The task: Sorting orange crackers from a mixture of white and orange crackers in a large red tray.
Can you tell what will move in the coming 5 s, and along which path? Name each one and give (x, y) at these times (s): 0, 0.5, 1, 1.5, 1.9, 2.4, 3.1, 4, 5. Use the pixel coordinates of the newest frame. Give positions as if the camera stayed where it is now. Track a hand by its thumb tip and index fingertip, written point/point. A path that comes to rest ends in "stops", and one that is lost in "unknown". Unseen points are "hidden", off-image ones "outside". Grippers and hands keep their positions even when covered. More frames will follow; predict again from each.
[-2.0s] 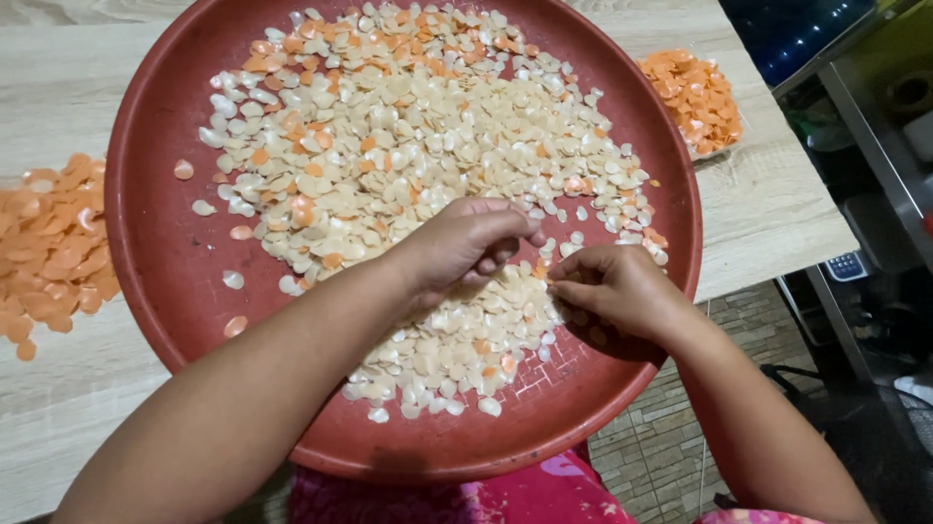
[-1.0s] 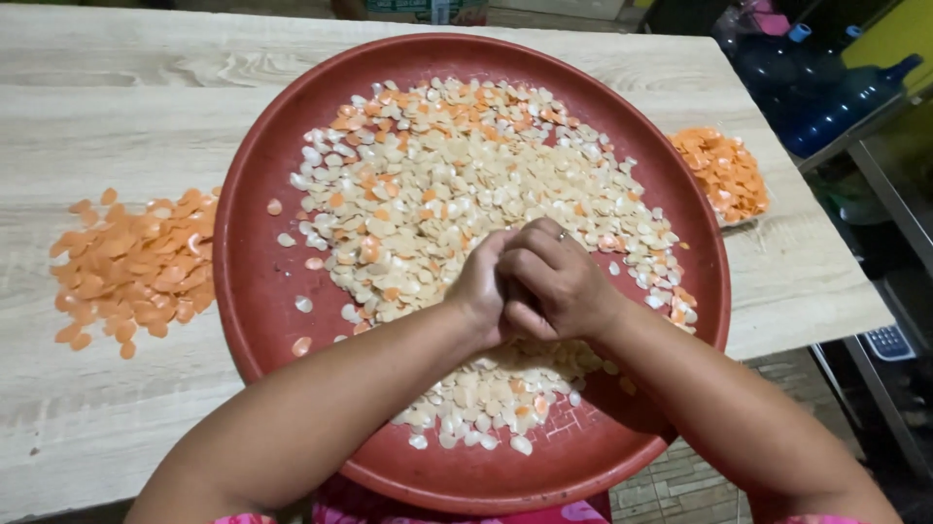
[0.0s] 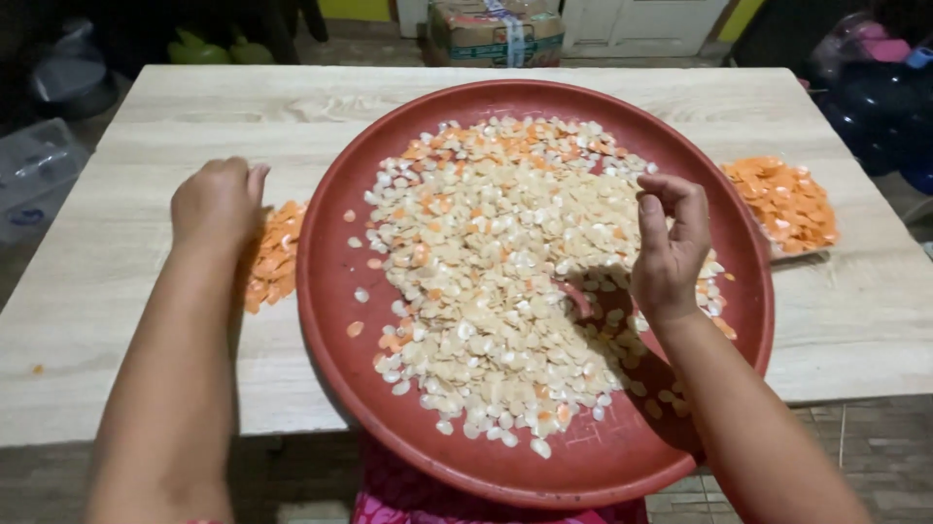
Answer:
left hand: (261, 165)/(242, 189) (258, 189)/(247, 195) (487, 177)/(468, 166) (500, 242)/(495, 233) (509, 256)/(508, 236) (519, 272)/(520, 230) (541, 299)/(549, 269) (537, 300)/(547, 270) (456, 227)/(466, 229)
right hand: (653, 199)/(646, 183) (598, 215)/(596, 211) (470, 401)/(444, 337) (490, 322)/(485, 287) (588, 241)/(596, 217) (584, 260)/(598, 225) (576, 271)/(581, 231) (578, 272)/(581, 233) (515, 302)/(503, 271)

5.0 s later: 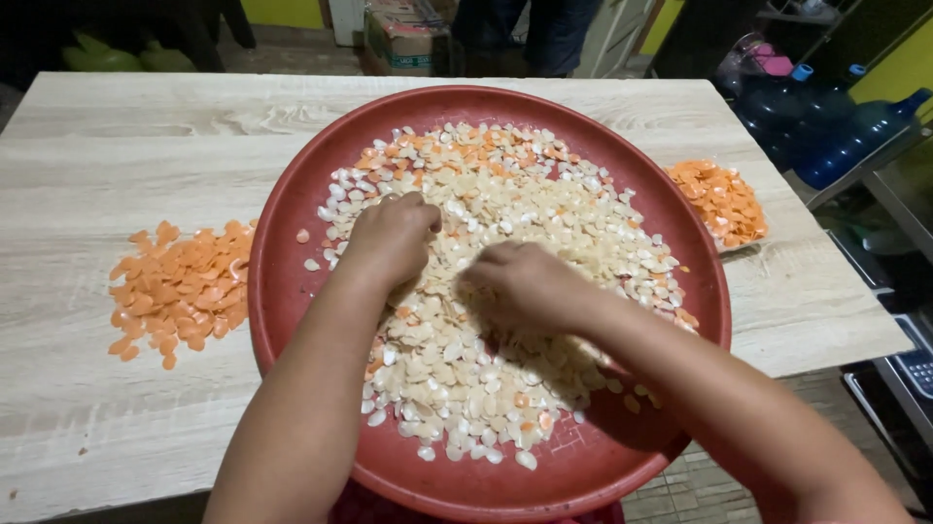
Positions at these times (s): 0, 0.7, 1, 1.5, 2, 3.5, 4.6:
left hand: (419, 238)/(430, 240) (439, 248)/(447, 236) (489, 286)/(498, 263) (483, 331)/(481, 329) (439, 241)/(444, 232) (449, 239)/(446, 238) (476, 222)/(479, 217)
right hand: (486, 311)/(472, 281) (567, 278)/(565, 258) (542, 269)/(535, 246) (548, 270)/(549, 264) (540, 286)/(538, 279) (537, 285)/(533, 277) (544, 261)/(537, 254)

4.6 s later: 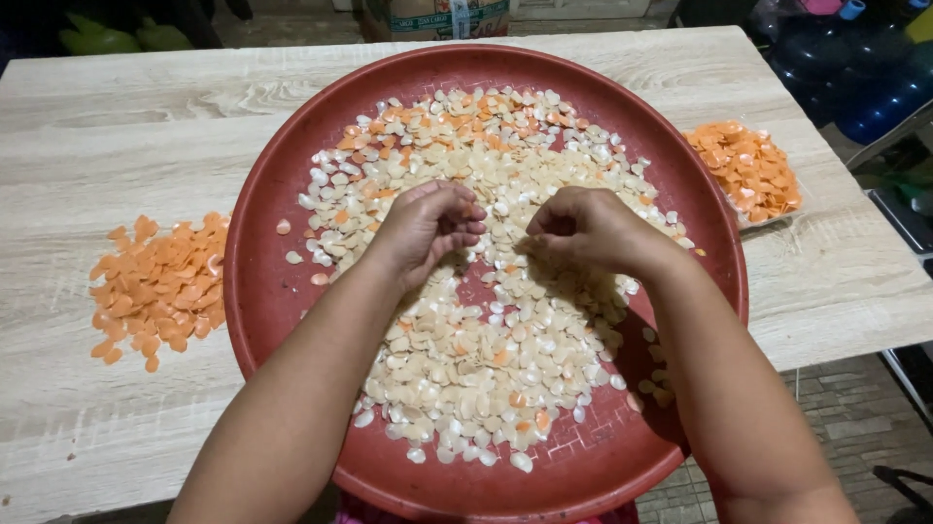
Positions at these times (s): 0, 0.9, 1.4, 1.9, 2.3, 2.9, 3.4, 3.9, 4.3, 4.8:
handful of orange crackers: hidden hidden hidden hidden hidden hidden hidden (538, 224) (577, 210) hidden
left hand: (466, 204)/(471, 197) (524, 221)/(522, 194) (489, 240)/(498, 225) (508, 272)/(502, 269) (500, 277)/(497, 273) (506, 280)/(503, 278) (495, 259)/(498, 247) (502, 220)/(510, 208) (564, 278)/(580, 268) (463, 264)/(524, 215)
right hand: (543, 244)/(535, 237) (540, 170)/(511, 199) (581, 219)/(575, 208) (548, 247)/(549, 236) (554, 241)/(550, 231) (597, 195)/(594, 180) (548, 277)/(537, 270) (545, 218)/(535, 222) (590, 151)/(561, 188) (637, 121)/(622, 152)

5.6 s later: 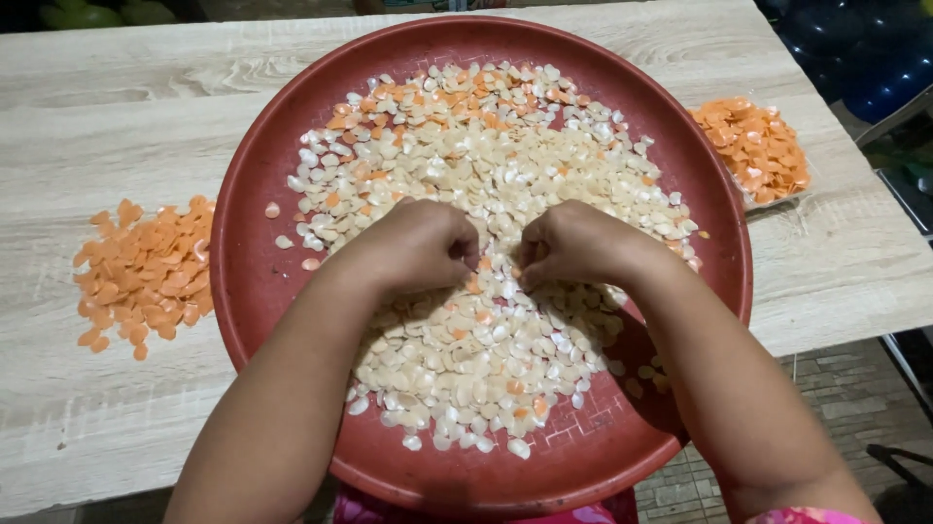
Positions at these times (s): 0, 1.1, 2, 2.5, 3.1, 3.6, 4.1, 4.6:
handful of orange crackers: hidden (568, 182) hidden hidden (513, 244) hidden hidden hidden
orange cracker: (484, 263) (488, 260) (472, 199) (481, 196) hidden hidden hidden hidden
left hand: (464, 281)/(464, 278) (470, 277)/(465, 276) (472, 204)/(474, 202) (482, 203)/(478, 201) (507, 225)/(514, 217) (458, 292)/(448, 290) (426, 253)/(419, 261) (418, 247)/(422, 257)
right hand: (525, 288)/(530, 273) (569, 159)/(543, 175) (503, 284)/(496, 271) (497, 277)/(501, 266) (515, 176)/(477, 197) (502, 333)/(502, 322) (527, 247)/(511, 230) (444, 281)/(441, 267)

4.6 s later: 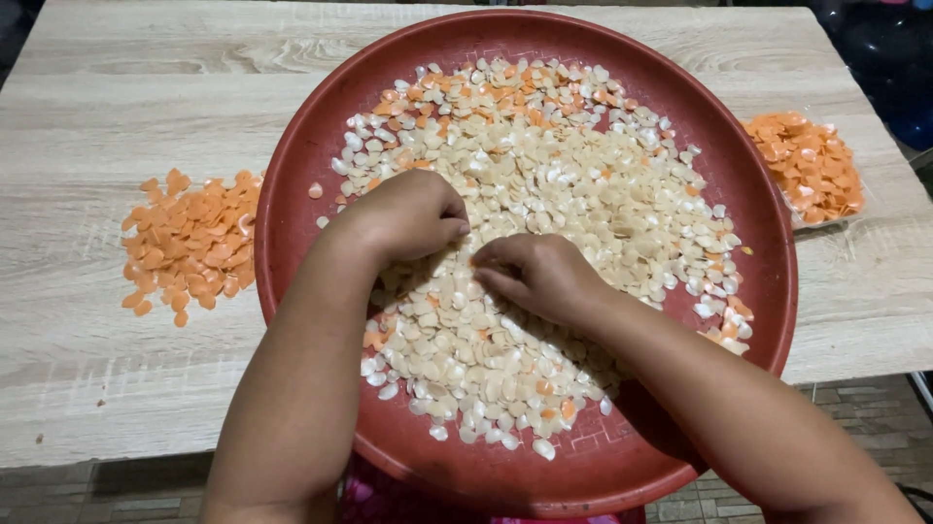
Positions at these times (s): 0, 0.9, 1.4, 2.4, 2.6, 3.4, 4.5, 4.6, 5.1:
left hand: (456, 239)/(457, 249) (490, 283)/(488, 272) (491, 251)/(488, 251) (483, 282)/(487, 277) (482, 289)/(486, 282) (487, 274)/(492, 277) (452, 270)/(456, 267) (447, 246)/(452, 245) (473, 231)/(480, 227)
right hand: (476, 275)/(473, 261) (573, 196)/(572, 197) (559, 241)/(562, 240) (504, 310)/(499, 303) (502, 314)/(500, 307) (509, 302)/(508, 304) (510, 274)/(512, 267) (513, 263)/(512, 259) (513, 225)/(509, 229)

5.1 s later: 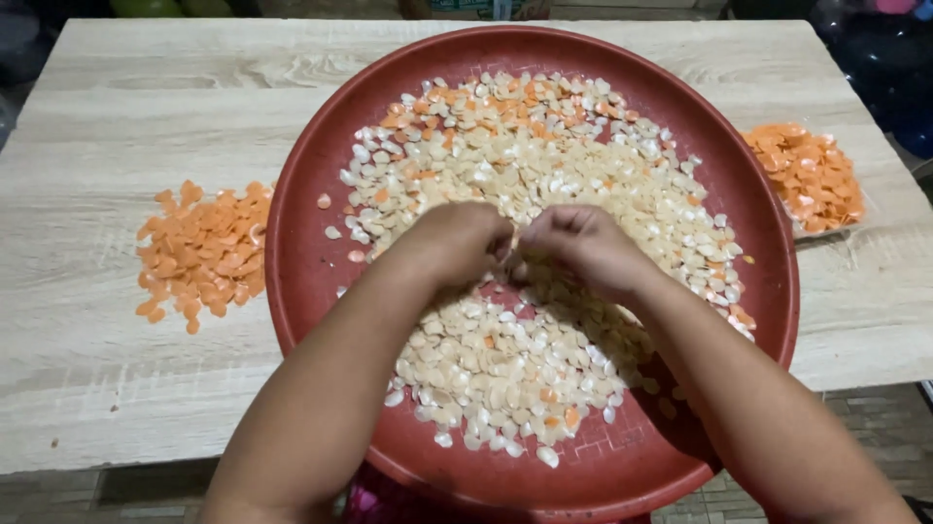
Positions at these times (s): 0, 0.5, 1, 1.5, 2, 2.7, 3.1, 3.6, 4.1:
orange cracker: hidden hidden hidden (473, 271) (473, 265) (473, 258) (485, 246) (504, 227) hidden
left hand: (475, 242)/(482, 238) (470, 212)/(474, 204) (467, 307)/(472, 288) (440, 216)/(439, 208) (446, 260)/(455, 259) (462, 263)/(467, 260) (467, 267)/(466, 265) (489, 236)/(492, 237) (449, 257)/(442, 182)
right hand: (514, 237)/(510, 241) (511, 314)/(495, 291) (509, 332)/(510, 310) (509, 346)/(499, 331) (469, 285)/(470, 271) (582, 196)/(557, 205) (569, 187)/(545, 213) (548, 192)/(531, 225) (596, 151)/(561, 204)

